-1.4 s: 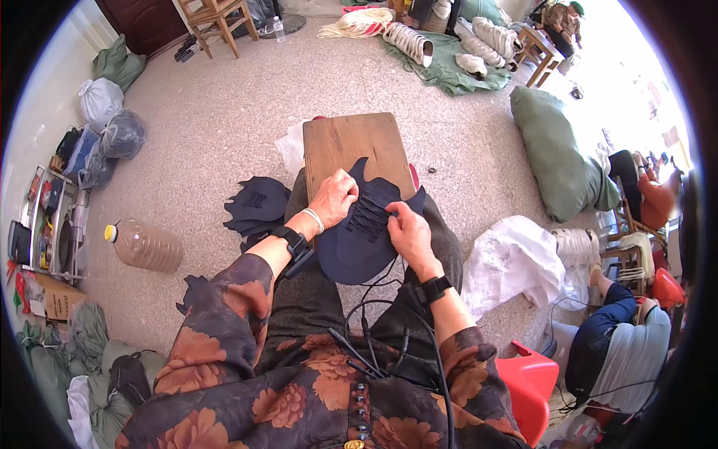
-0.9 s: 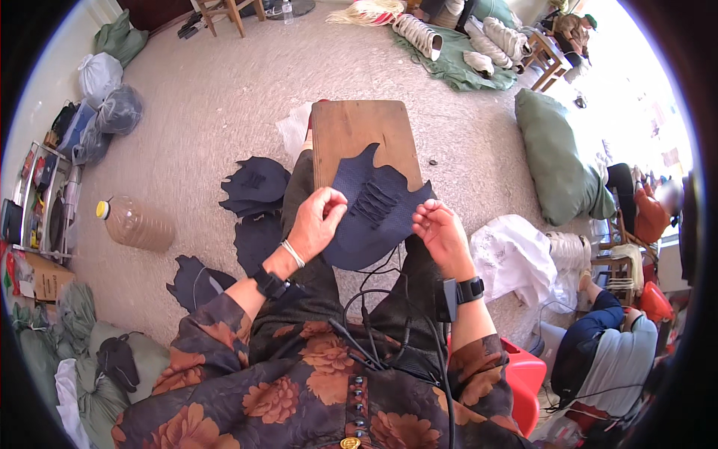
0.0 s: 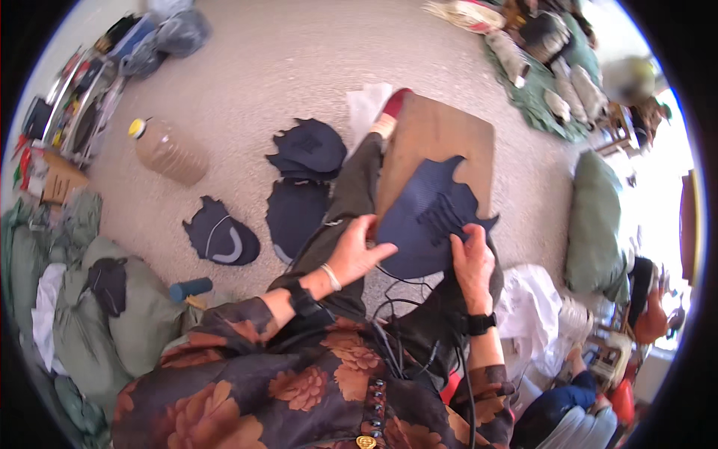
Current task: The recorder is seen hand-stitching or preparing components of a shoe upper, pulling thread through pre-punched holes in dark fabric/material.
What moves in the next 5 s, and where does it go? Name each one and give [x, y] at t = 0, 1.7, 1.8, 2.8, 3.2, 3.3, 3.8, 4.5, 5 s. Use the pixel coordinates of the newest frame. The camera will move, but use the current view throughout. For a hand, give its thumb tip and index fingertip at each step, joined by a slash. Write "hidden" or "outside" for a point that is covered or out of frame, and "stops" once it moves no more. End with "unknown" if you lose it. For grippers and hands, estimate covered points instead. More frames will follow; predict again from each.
laced navy shoe upper: [433, 221] [299, 140] [297, 140] [266, 170] [289, 146] [298, 148] [276, 131] [268, 126] [270, 126]
left hand: [392, 248]/[378, 217] [270, 150]/[281, 143] [269, 151]/[280, 146] [243, 189]/[254, 185] [292, 167]/[295, 164] [301, 171]/[304, 169] [268, 150]/[270, 144] [261, 143]/[263, 138] [265, 143]/[267, 138]
right hand: [455, 237]/[467, 230] [477, 201]/[478, 201] [476, 201]/[478, 200] [475, 200]/[477, 199] [476, 202]/[477, 202] [478, 204]/[481, 204] [479, 207]/[481, 205] [481, 212]/[482, 211] [481, 212]/[482, 212]

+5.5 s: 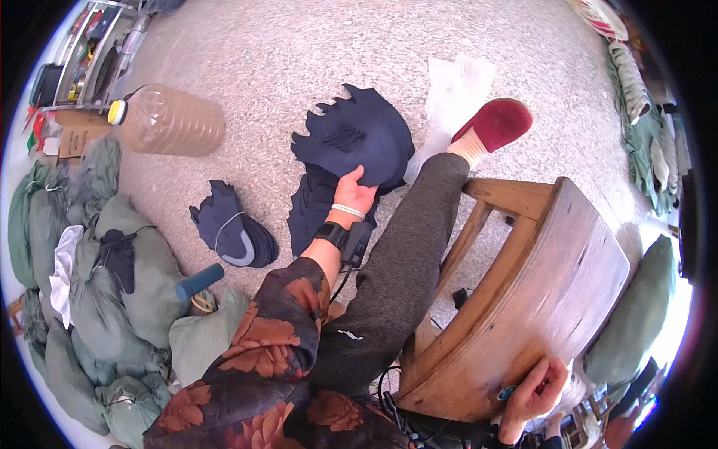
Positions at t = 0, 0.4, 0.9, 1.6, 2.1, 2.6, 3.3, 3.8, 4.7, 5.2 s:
unlaced navy shoe upper: [314, 213] [314, 213] [314, 213] [325, 224] [329, 225] [204, 324] outside outside [507, 439] [457, 411]
left hand: [360, 163]/[363, 157] [362, 169]/[368, 165] [310, 238]/[298, 227] [314, 242]/[305, 231] [319, 234]/[323, 224] [282, 232]/[284, 222] [457, 400]/[480, 397] [463, 401]/[480, 397] [466, 399]/[474, 390] [500, 314]/[524, 311]
right hand: [545, 362]/[546, 361] [546, 362]/[547, 361] [551, 364]/[553, 360] [550, 361]/[555, 356] [550, 361]/[554, 358] [561, 344]/[561, 341] [509, 425]/[506, 427] [507, 435]/[509, 430] [508, 400]/[518, 387] [511, 394]/[522, 385]

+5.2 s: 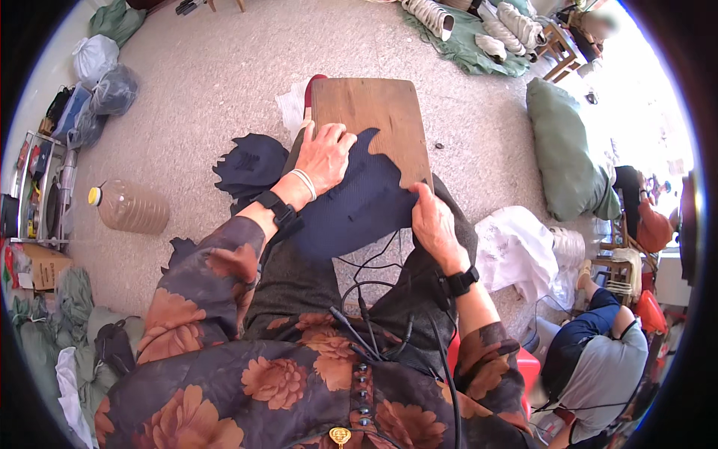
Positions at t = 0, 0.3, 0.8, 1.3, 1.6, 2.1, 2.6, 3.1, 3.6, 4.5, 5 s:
unlaced navy shoe upper: [353, 202] [371, 167] [373, 164] [373, 164] [373, 164] [388, 164] [438, 180] stops
wooden stool: [370, 144] [370, 144] [370, 144] [370, 144] [378, 157] [383, 151] [423, 166] [422, 163] [424, 161] [434, 171] [432, 169]
left hand: [345, 155]/[353, 142] [345, 130]/[342, 118] [387, 183]/[402, 192] [376, 190]/[388, 184] [296, 178]/[305, 174] [356, 180]/[347, 194] [406, 185]/[391, 191] [405, 187]/[390, 199] [404, 183]/[392, 199] [393, 173]/[389, 193] [400, 180]/[388, 201]
right hand: [421, 202]/[417, 188] [446, 167]/[440, 155] [412, 195]/[408, 187] [451, 191]/[440, 182] [441, 181]/[441, 172] [455, 178]/[445, 179] [495, 217]/[488, 215] [499, 224]/[491, 223] [495, 222]/[483, 219] [482, 205]/[472, 202] [488, 211]/[477, 209]

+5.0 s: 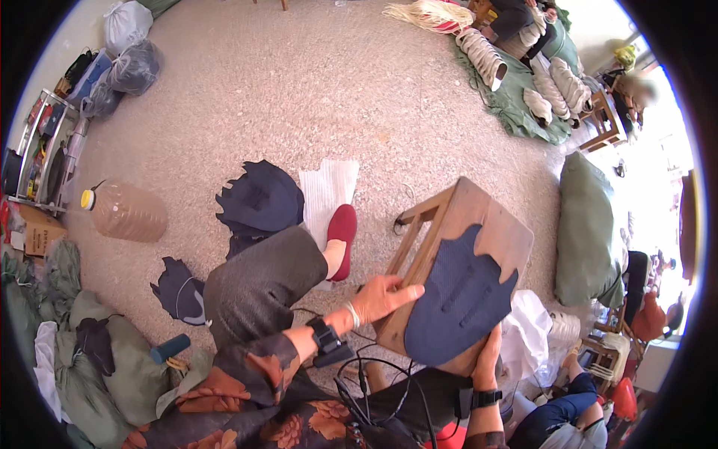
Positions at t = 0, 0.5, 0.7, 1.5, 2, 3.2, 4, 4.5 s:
wooden stool: [458, 275] [453, 267] [454, 267] [458, 272] [457, 270] [453, 292] hidden hidden
white wrapping sheet: [325, 202] [325, 202] [325, 202] [325, 202] [325, 202] [360, 158] [355, 116] [401, 187]
left hand: [420, 289]/[401, 299] [423, 303]/[399, 310] [425, 304]/[398, 311] [420, 286]/[404, 295] [400, 269]/[386, 288] [312, 163]/[310, 163] [359, 174]/[361, 172] [351, 212]/[351, 211]
right hand: [499, 322]/[489, 311] [501, 331]/[491, 319] [500, 331]/[490, 324] [500, 318]/[488, 307] [501, 321]/[492, 311] [509, 354]/[489, 346] unknown

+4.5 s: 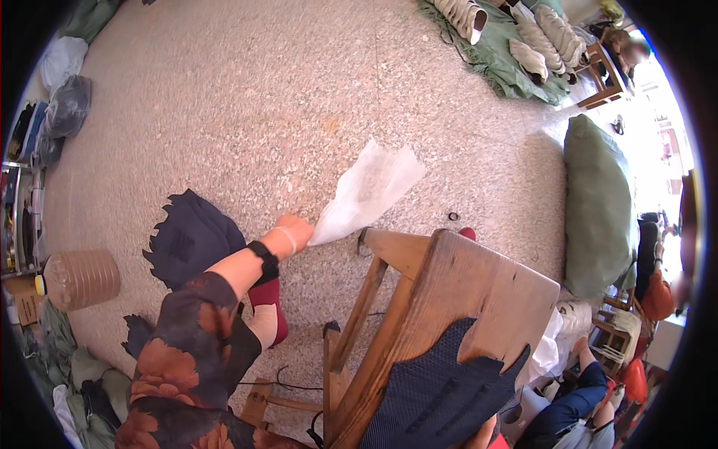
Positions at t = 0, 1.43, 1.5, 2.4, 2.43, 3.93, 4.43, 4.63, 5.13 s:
unlaced navy shoe upper: [445, 393] [445, 393] [445, 393] [445, 393] [445, 393] [445, 393] [348, 396] [339, 402] [343, 408]
wooden stool: hidden [440, 332] [441, 334] [450, 338] [447, 339] [425, 315] [347, 355] [334, 365] [344, 366]
white wrapping sheet: [368, 191] [382, 172] [386, 185] [230, 140] [229, 142] [178, 200] stops
left hand: [304, 237]/[305, 235] [321, 216]/[331, 215] [309, 217]/[317, 217] [225, 207]/[222, 202] [228, 214]/[227, 208] [315, 397]/[314, 372] [278, 411]/[279, 393] [267, 415]/[262, 396] [239, 442]/outside

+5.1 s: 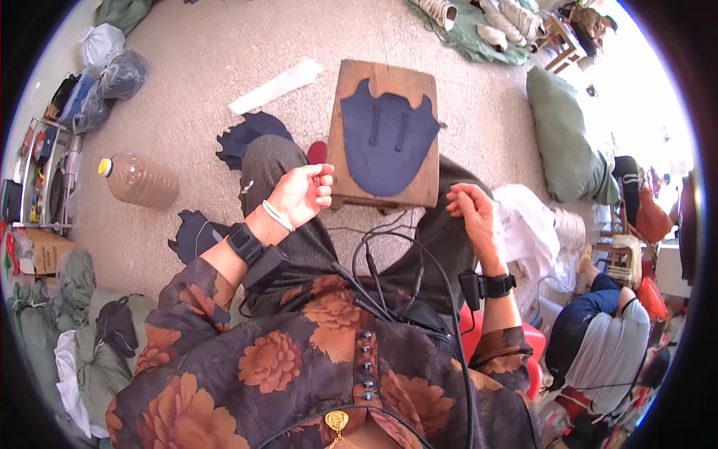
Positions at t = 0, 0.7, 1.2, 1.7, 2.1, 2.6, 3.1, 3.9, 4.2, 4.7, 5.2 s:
thin black lace cord: hidden hidden hidden [479, 269] [479, 269] [479, 269] [479, 269] [448, 296] [485, 262] [509, 221] [454, 237]
left hand: [322, 165]/[332, 171] [339, 173]/[339, 179] [375, 139]/[374, 139] [350, 141]/[353, 142] [350, 138]/[351, 137] [357, 136]/[358, 135] [349, 131]/[348, 128] [353, 132]/[353, 131] [363, 136]/[364, 136] [383, 139]/[377, 137] [434, 230]/[446, 215]
right hand: [457, 195]/[450, 190] [495, 196]/[494, 191] [429, 248]/[426, 248] [402, 251]/[402, 252] [414, 254]/[414, 253] [417, 230]/[417, 231] [466, 285]/[465, 285] [420, 301]/[420, 305] [481, 269]/[479, 268] [513, 231]/[507, 233] [461, 252]/[462, 249]

